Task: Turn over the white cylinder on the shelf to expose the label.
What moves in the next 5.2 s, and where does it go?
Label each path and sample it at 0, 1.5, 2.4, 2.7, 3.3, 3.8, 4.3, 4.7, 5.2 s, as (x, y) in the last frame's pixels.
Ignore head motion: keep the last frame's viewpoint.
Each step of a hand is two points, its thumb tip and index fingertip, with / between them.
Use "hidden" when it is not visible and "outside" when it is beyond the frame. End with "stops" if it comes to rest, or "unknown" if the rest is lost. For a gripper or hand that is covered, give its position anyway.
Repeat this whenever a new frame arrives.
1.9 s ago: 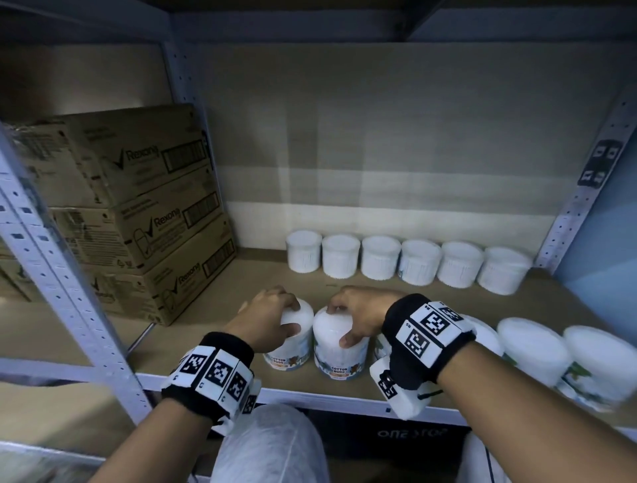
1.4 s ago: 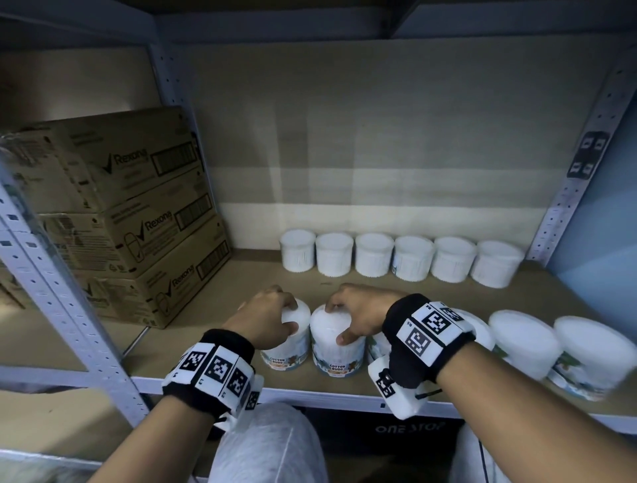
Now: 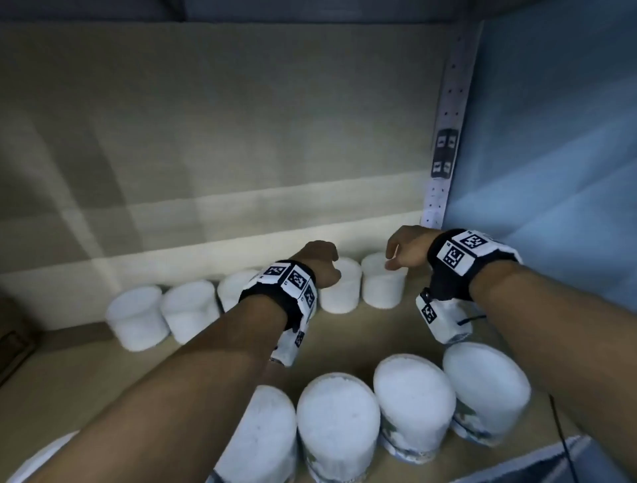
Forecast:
left hand: (335, 270)/(335, 253) (351, 275)/(345, 263) (351, 277)/(347, 264) (351, 276)/(346, 265) (351, 276)/(346, 266) (352, 276)/(347, 265) (352, 276)/(347, 265) (353, 276)/(347, 264) (357, 267)/(347, 261)
right hand: (382, 264)/(389, 257) (374, 268)/(379, 254) stops

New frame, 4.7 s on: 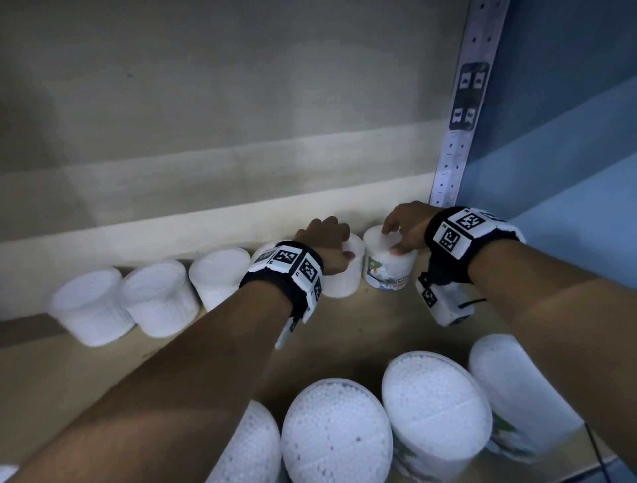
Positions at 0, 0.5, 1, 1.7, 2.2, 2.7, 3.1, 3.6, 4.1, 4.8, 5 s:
white cotton bud tub: (343, 269) (344, 273) (342, 272) (341, 272) (340, 271) (341, 272) (344, 273) (349, 277) (377, 318) (412, 331) (403, 331)
white cotton bud tub: (388, 260) (390, 260) (389, 259) (390, 259) (389, 260) (389, 260) (389, 259) (390, 263) (424, 295) (461, 317) (465, 317)
left hand: (353, 252)/(346, 238) (359, 241)/(346, 234) (358, 256)/(353, 240) (342, 255)/(355, 238) (351, 252)/(348, 233) (348, 257)/(353, 237) (356, 252)/(340, 237) (363, 254)/(343, 246) (400, 289)/(385, 274) (426, 324)/(404, 312) (410, 307)/(395, 297)
right hand: (388, 249)/(384, 227) (386, 247)/(383, 224) (388, 246)/(385, 224) (389, 254)/(387, 234) (389, 250)/(390, 233) (390, 253)/(387, 232) (385, 261)/(389, 235) (385, 264)/(391, 234) (421, 294)/(428, 262) (457, 319)/(457, 286) (449, 309)/(449, 282)

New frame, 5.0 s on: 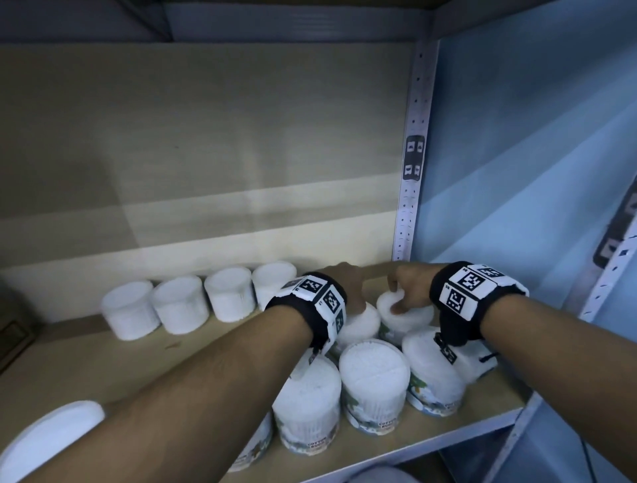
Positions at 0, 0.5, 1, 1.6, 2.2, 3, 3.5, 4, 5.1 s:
white cotton bud tub: (358, 325) (329, 336) stops
white cotton bud tub: (403, 315) hidden hidden hidden hidden hidden hidden hidden (420, 300)
left hand: (361, 305)/(352, 299) (275, 278)/(277, 265) (242, 281)/(242, 265) (239, 280)/(235, 268) (238, 282)/(235, 271) (238, 282)/(236, 271) (238, 282)/(236, 272) (235, 283)/(237, 270) (238, 282)/(236, 266)
right hand: (390, 308)/(394, 291) (307, 269)/(307, 268) (268, 276)/(278, 268) (271, 279)/(272, 264) (263, 279)/(277, 263) (261, 281)/(275, 267) (276, 278)/(264, 266) (278, 279)/(263, 265) (276, 274)/(266, 265)

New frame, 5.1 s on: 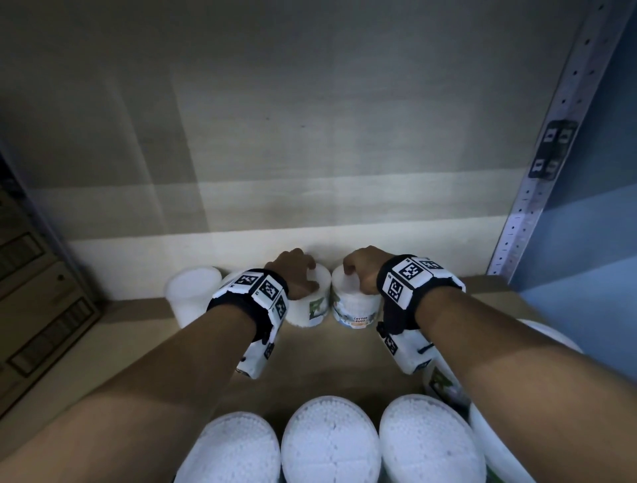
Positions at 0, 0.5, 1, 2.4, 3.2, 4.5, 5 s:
white cotton bud tub: (231, 279) (231, 279) (231, 279) (231, 279) (231, 279) (237, 306) (240, 305)
white cotton bud tub: (309, 300) (311, 298) (310, 298) (319, 323) (341, 362) (329, 372) (329, 372)
white cotton bud tub: (355, 298) (356, 298) (356, 298) (367, 321) (399, 370) (372, 386) (372, 386)
left hand: (316, 284)/(312, 263) (322, 266)/(308, 253) (319, 283)/(313, 265) (331, 310)/(320, 285) (347, 376)/(331, 341) (198, 287)/(199, 267) (208, 288)/(204, 269)
right hand: (364, 280)/(349, 267) (365, 279)/(349, 269) (364, 281)/(349, 269) (372, 321)/(360, 291) (406, 372)/(385, 338) (241, 283)/(258, 273) (234, 295)/(253, 272)

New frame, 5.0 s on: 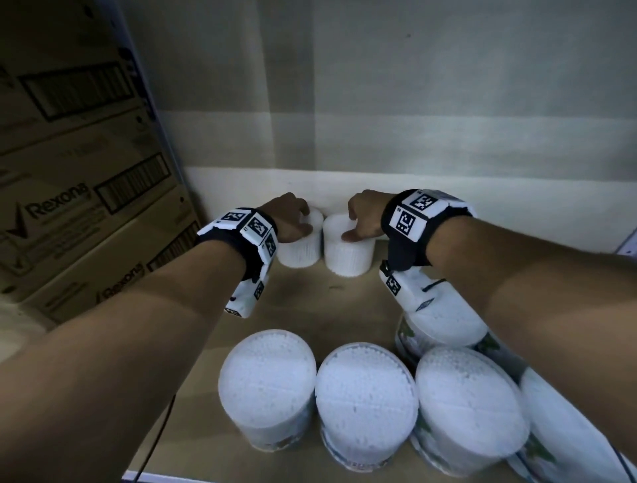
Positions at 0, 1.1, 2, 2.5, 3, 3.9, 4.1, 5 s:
right hand: (339, 235)/(355, 216) (360, 224)/(341, 213) (360, 235)/(340, 218) (341, 237)/(347, 213) (345, 232)/(344, 211) (345, 235)/(342, 210) (344, 236)/(342, 210) (344, 236)/(345, 214)

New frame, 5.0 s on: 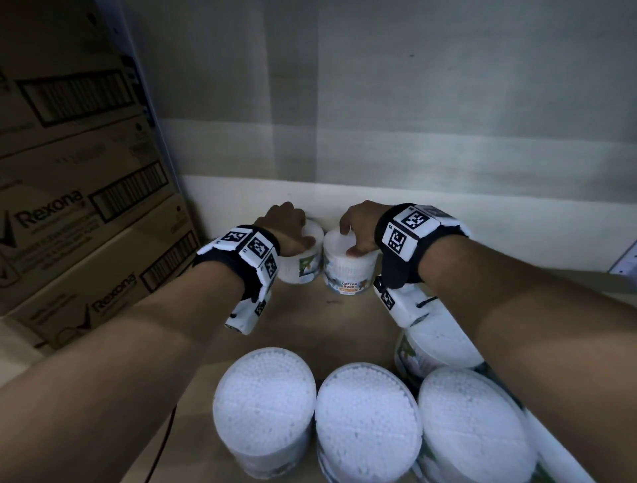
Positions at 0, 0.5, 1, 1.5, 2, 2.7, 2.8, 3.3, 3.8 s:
white cotton bud tub: (300, 256) (298, 255) (300, 256) (299, 256) (299, 256) (300, 264) (299, 272) (296, 314) (299, 330)
white cotton bud tub: (349, 262) (350, 262) (349, 261) (348, 262) (349, 262) (350, 273) (351, 278) (354, 315) (361, 330)
left hand: (315, 239)/(301, 222) (292, 239)/(315, 223) (315, 239)/(299, 221) (312, 229)/(300, 212) (311, 240)/(305, 219) (310, 251)/(310, 228) (311, 260)/(309, 235) (309, 304)/(315, 269) (306, 332)/(300, 296)
right hand: (343, 250)/(345, 228) (343, 251)/(345, 230) (345, 260)/(349, 236) (347, 266)/(350, 239) (345, 267)/(347, 238) (340, 272)/(344, 241) (340, 282)/(347, 246) (346, 323)/(352, 278) (359, 341)/(356, 302)

